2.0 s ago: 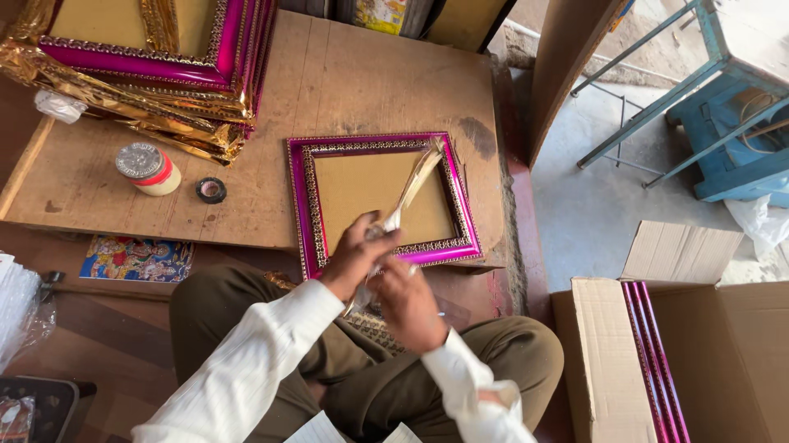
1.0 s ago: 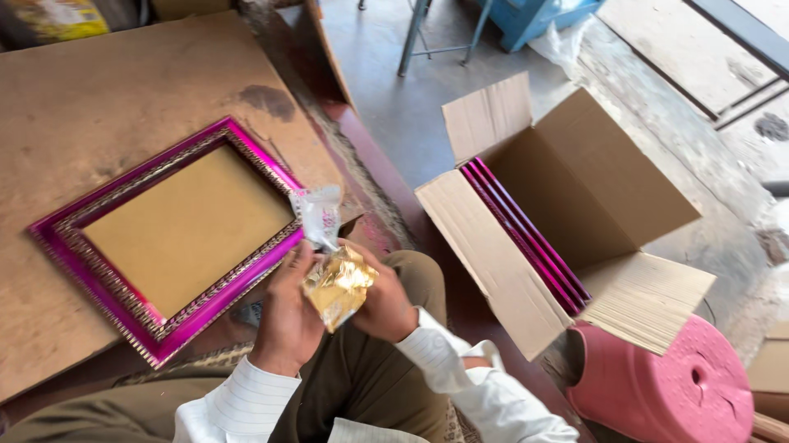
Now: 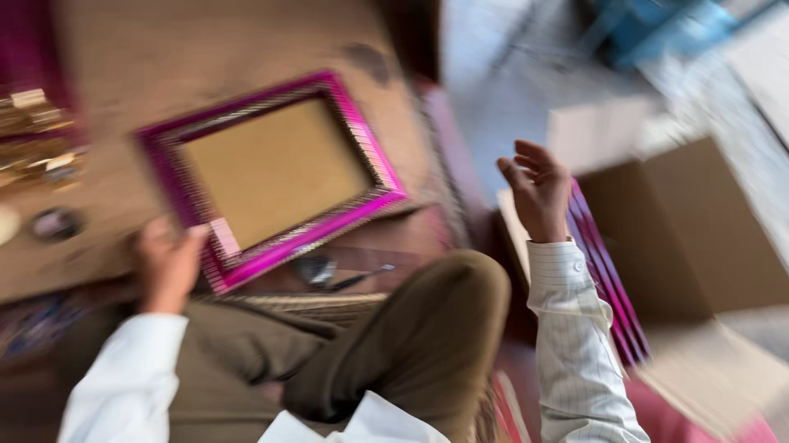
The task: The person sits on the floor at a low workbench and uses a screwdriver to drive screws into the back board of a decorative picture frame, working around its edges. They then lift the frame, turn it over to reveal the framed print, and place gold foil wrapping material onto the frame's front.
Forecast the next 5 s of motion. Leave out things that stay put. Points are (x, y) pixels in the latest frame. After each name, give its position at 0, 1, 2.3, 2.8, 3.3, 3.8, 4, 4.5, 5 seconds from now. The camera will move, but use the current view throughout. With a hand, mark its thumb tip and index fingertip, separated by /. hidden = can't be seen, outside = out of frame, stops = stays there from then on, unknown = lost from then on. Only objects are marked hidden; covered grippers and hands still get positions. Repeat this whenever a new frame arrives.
bunch of gold and silver foil strips: (37, 141) (37, 141) outside outside outside outside outside outside outside
left hand: (205, 225)/(190, 221) (58, 191)/(17, 143) outside outside outside outside outside outside outside
right hand: (504, 160)/(518, 142) (375, 145)/(387, 131) (365, 147)/(376, 133) (366, 145)/(376, 135) (390, 150)/(396, 146) (390, 156)/(399, 154) stops

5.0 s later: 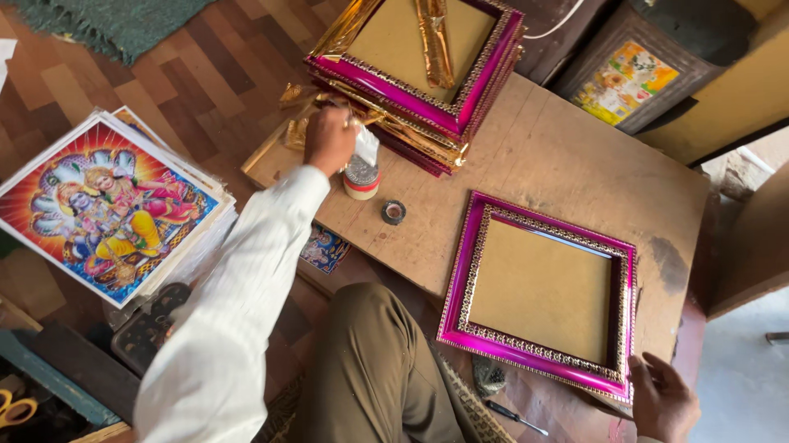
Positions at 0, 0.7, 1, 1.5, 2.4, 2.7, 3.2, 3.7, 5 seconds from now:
bunch of gold and silver foil strips: (333, 121) (523, 332) (549, 318) (582, 293) (546, 296) (529, 282) (538, 292) (527, 284) (534, 309)
long gold foil strip with silver back: (434, 43) (434, 43) (434, 43) (449, 79) (474, 142) (465, 112) (504, 117) (523, 249) hidden
left hand: (360, 121)/(352, 123) (506, 436)/(507, 424) (496, 145)/(492, 135) unknown
right hand: (632, 357)/(645, 355) (519, 352)/(501, 348) (545, 340)/(534, 326) (537, 274)/(556, 294) (518, 301)/(517, 291) (505, 289)/(501, 279) (513, 298)/(503, 293) (512, 278)/(498, 269) (508, 305)/(502, 300)

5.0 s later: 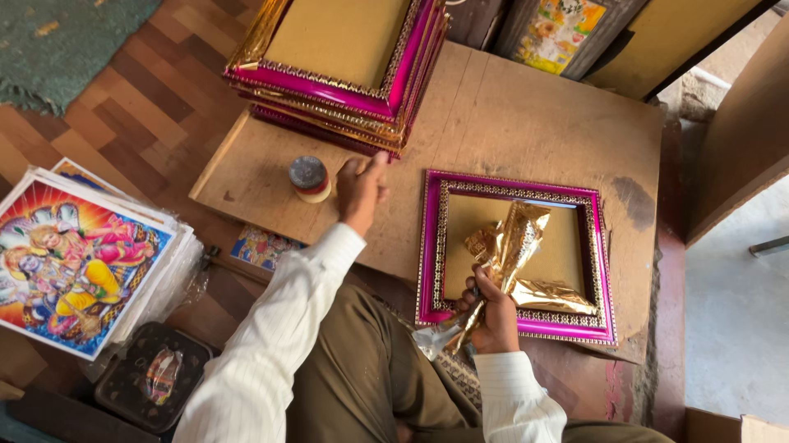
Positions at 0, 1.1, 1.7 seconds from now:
bunch of gold and silver foil strips: (505, 271) (433, 264) (508, 265)
left hand: (386, 152)/(376, 162) (422, 331)/(419, 330) (405, 160)/(406, 157)
right hand: (480, 273)/(475, 269) (419, 277)/(416, 270) (491, 279)/(483, 284)

